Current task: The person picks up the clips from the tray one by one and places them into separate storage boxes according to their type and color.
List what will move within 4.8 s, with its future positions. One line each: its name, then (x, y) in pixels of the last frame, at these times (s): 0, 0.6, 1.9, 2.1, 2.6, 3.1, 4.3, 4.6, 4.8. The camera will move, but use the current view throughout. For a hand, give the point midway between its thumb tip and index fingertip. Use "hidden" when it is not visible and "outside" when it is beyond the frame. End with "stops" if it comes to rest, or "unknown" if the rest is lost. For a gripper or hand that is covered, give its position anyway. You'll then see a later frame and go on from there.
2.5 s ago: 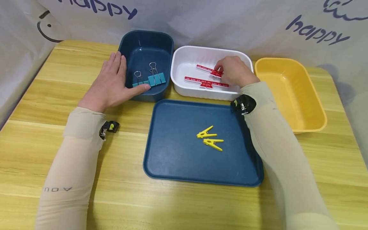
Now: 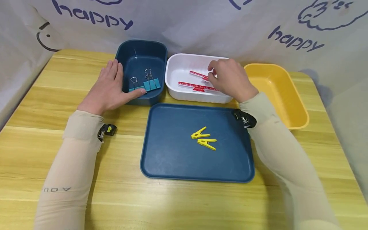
right hand: (207, 76) (206, 78) (204, 95) (203, 99) (200, 108) (198, 116) (197, 128) stops

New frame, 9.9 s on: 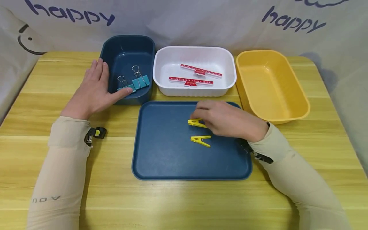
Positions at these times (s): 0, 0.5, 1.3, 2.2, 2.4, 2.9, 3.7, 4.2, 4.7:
yellow clothespin: (198, 123) (202, 118) (210, 110) (220, 102) (222, 100) (229, 95) (236, 91) (244, 88) (255, 88)
right hand: (195, 121) (199, 117) (207, 110) (216, 100) (219, 99) (226, 93) (233, 90) (240, 87) (252, 88)

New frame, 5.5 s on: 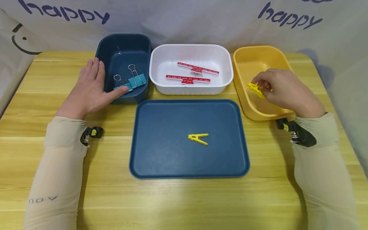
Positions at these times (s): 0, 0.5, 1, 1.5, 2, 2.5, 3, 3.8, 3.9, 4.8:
yellow clothespin: (257, 89) (257, 95) (256, 98) (257, 101) (257, 102) stops
right hand: (253, 88) (254, 93) (252, 96) (252, 99) (251, 100) (249, 102) (249, 102) (249, 94) (249, 93) (241, 94)

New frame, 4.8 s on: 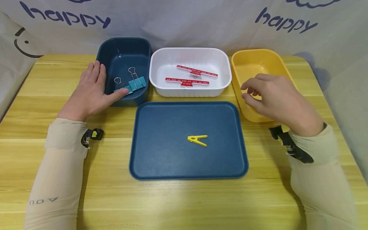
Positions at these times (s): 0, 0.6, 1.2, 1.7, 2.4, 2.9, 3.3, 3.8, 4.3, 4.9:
right hand: (239, 96) (232, 100) (220, 110) (212, 117) (203, 127) (199, 131) (197, 133) (195, 136) stops

